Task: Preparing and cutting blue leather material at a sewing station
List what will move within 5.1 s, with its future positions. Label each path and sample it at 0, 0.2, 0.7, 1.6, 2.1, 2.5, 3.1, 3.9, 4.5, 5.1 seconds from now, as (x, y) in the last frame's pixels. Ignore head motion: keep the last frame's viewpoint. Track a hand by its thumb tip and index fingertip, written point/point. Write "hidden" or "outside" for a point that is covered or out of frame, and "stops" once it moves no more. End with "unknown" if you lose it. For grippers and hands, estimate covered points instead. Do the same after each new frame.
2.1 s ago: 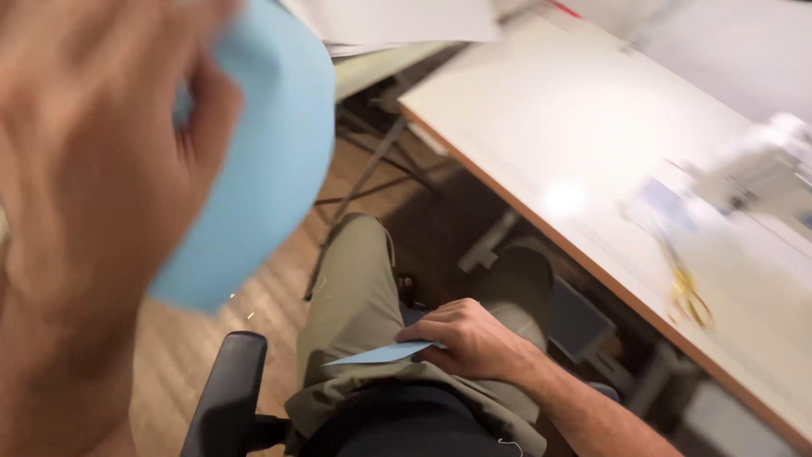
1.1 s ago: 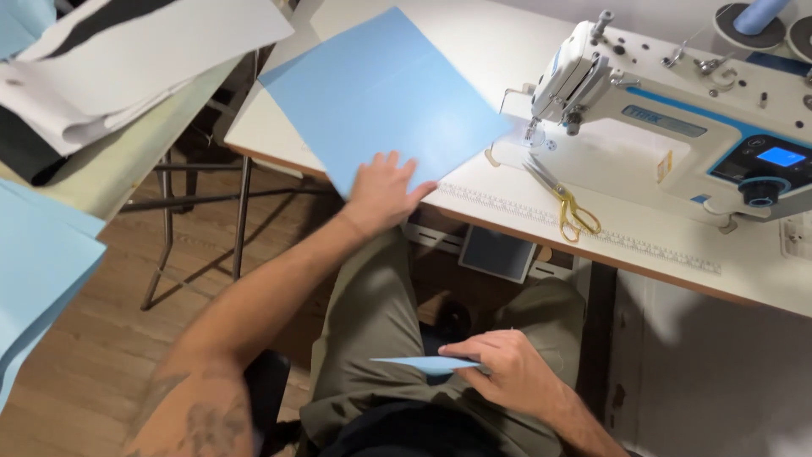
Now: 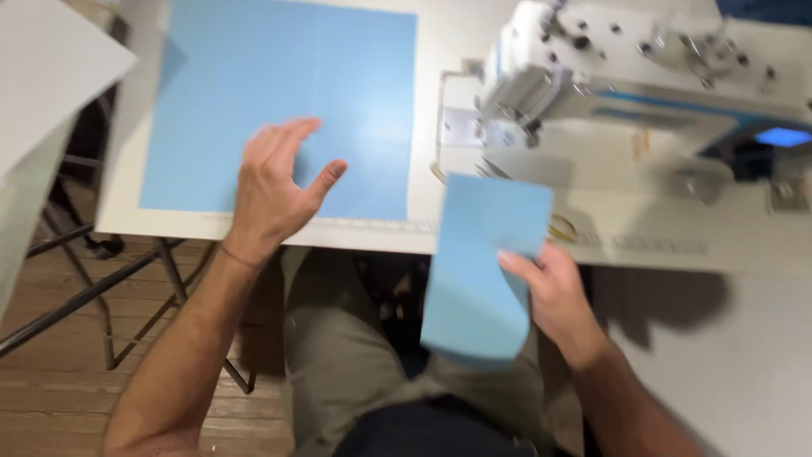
small blue leather strip: (486, 267) (439, 228) (423, 121) (372, 153) (374, 152) (373, 151) (374, 153) (356, 167) (369, 186) (383, 194)
left hand: (346, 168)/(321, 126) (418, 202)/(413, 185) (345, 126)/(352, 106) (371, 237)/(355, 243) (370, 235)/(349, 244) (366, 239)/(389, 225) (354, 266)/(387, 240) (409, 267)/(408, 250) (423, 291)/(447, 249) (450, 283)/(473, 224)
right hand: (494, 252)/(491, 246) (446, 222)/(454, 230) (466, 115)/(488, 99) (414, 226)/(425, 230) (417, 224)/(432, 232) (421, 226)/(436, 205) (419, 227)/(438, 204) (444, 204)/(460, 163) (455, 192)/(487, 152) (461, 240)/(470, 229)

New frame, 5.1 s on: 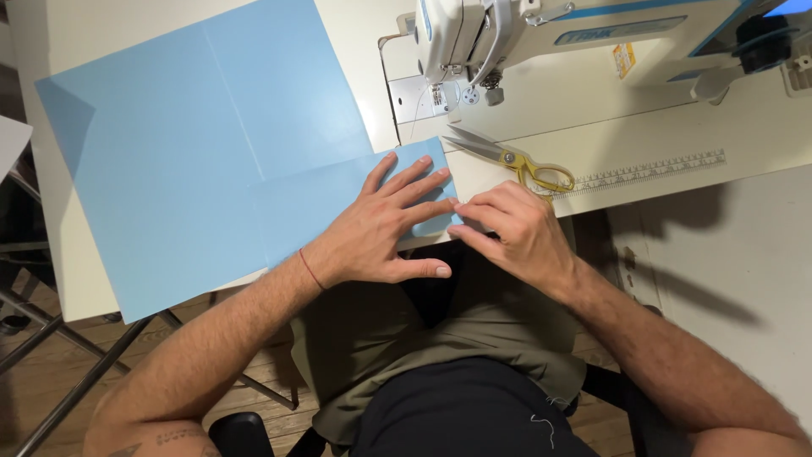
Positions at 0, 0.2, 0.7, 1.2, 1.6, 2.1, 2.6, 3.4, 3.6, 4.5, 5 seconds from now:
small blue leather strip: (353, 201) (350, 200) (348, 204) (353, 195) (355, 194) (358, 192) (358, 192) (360, 192) (367, 189) (370, 176) (360, 166)
gold-handled scissors: (514, 161) (514, 161) (514, 161) (514, 161) (514, 161) (514, 161) (514, 161) (534, 142) (624, 136) (775, 134) (775, 134)
left hand: (450, 279)/(460, 205) (451, 280)/(458, 205) (453, 280)/(448, 210) (455, 275)/(446, 203) (460, 257)/(448, 193) (458, 234)/(454, 166) (459, 196)/(454, 168) (463, 203)/(457, 164) (467, 197)/(461, 150) (467, 175)/(461, 141) (460, 167)/(453, 135)
right hand: (452, 227)/(458, 212) (456, 224)/(457, 220) (455, 230)/(461, 226) (462, 237)/(462, 229) (463, 240)/(461, 228) (464, 245)/(462, 227) (466, 246)/(460, 225) (545, 165)/(534, 150) (643, 155)/(627, 136) (483, 217)/(472, 189) (465, 219)/(463, 185)

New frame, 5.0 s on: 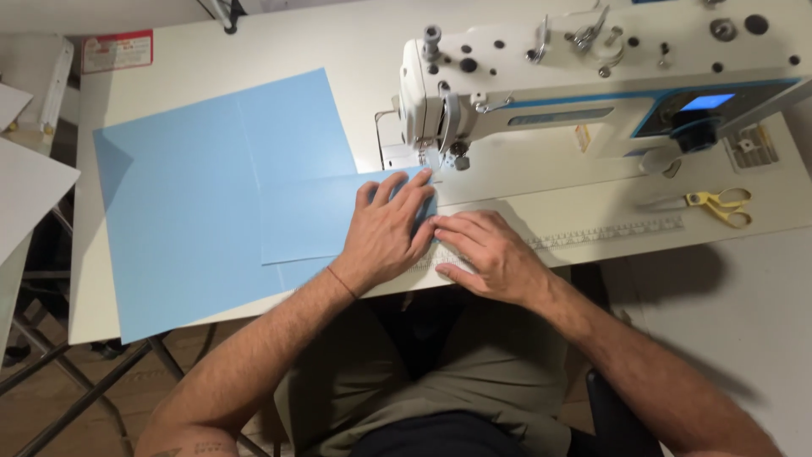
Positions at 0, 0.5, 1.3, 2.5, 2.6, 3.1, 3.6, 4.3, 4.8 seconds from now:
right hand: (436, 268)/(435, 236) (437, 261)/(436, 235) (437, 256)/(434, 231) (591, 179)/(623, 152) (599, 189)/(629, 166) (605, 193)/(635, 166) (604, 195)/(634, 164) (606, 194)/(636, 163) (613, 192)/(622, 171)

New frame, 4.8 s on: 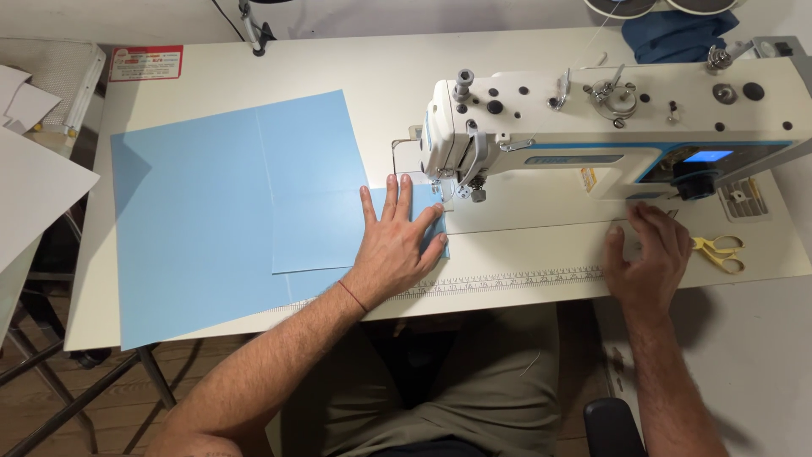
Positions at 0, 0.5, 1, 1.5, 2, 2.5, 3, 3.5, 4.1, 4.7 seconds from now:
small blue leather strip: (358, 228) (359, 230) (359, 228) (358, 221) (357, 214) (358, 207) (356, 201) (356, 196) (355, 186) (352, 180)
left hand: (443, 237)/(438, 210) (445, 239)/(440, 210) (445, 235)/(420, 183) (444, 231)/(419, 178) (442, 222)/(418, 170) (441, 216)/(417, 165) (439, 209)/(415, 157) (439, 204)/(415, 150) (436, 199)/(416, 144) (440, 222)/(428, 149)

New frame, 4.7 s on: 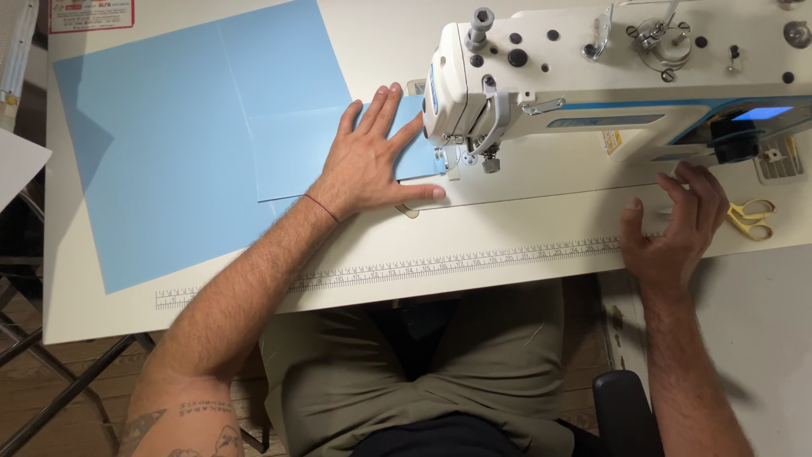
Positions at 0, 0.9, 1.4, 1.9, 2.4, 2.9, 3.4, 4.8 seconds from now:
small blue leather strip: (340, 150) (336, 126) (336, 127) (303, 161) (330, 226) (293, 243) (277, 270) (310, 253)
gold-handled scissors: (732, 215) (732, 215) (732, 215) (732, 215) (726, 211) (719, 215) (702, 231) (390, 210)
left hand: (441, 196)/(426, 111) (440, 189)/(426, 85) (439, 187)/(424, 86) (425, 178)/(394, 95) (376, 144)/(354, 115) (330, 146)/(310, 156) (308, 163)/(306, 165) (328, 172)/(317, 168)
right hand: (641, 198)/(659, 180) (643, 197)/(658, 180) (650, 201)/(665, 188) (696, 211)/(710, 213) (746, 243)/(736, 215) (746, 241)/(734, 221) (710, 252)/(718, 263) (401, 204)/(388, 254)

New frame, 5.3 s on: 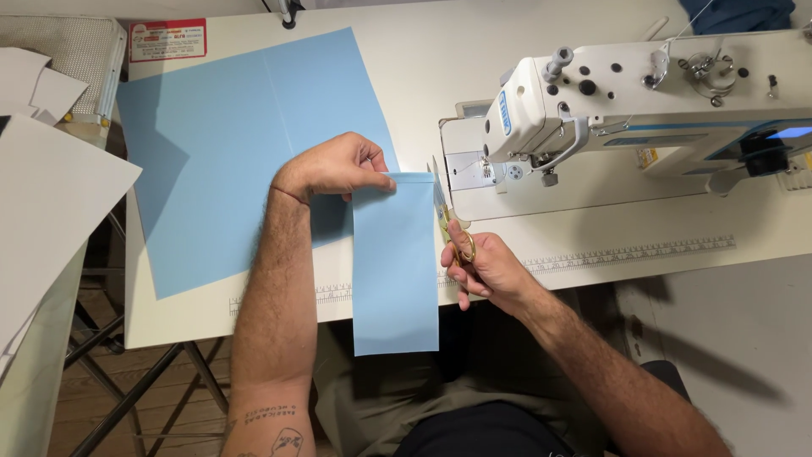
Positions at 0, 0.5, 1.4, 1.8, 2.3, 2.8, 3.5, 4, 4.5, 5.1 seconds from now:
small blue leather strip: (395, 263) (396, 262) (393, 259) (407, 176) (387, 254) (366, 285) stops
gold-handled scissors: (448, 216) (448, 215) (455, 224) (489, 280) (449, 307) (370, 266) (350, 300) (357, 341) (340, 327) (431, 294)
left hand: (391, 190)/(380, 187) (391, 189)/(381, 187) (387, 191)/(388, 173) (343, 142)/(336, 140) (325, 296)/(299, 250) (328, 323)/(305, 302) (302, 317)/(297, 318) (307, 337)/(298, 337) (309, 336)/(301, 338) outside
right hand: (451, 219)/(443, 263) (447, 220)/(442, 262) (448, 233)/(447, 270) (485, 313)/(480, 326) (449, 333)/(453, 338) (379, 280)/(371, 284) (368, 302)/(406, 325) (397, 328)/(437, 323) (381, 319)/(416, 312) (477, 313)/(487, 314)

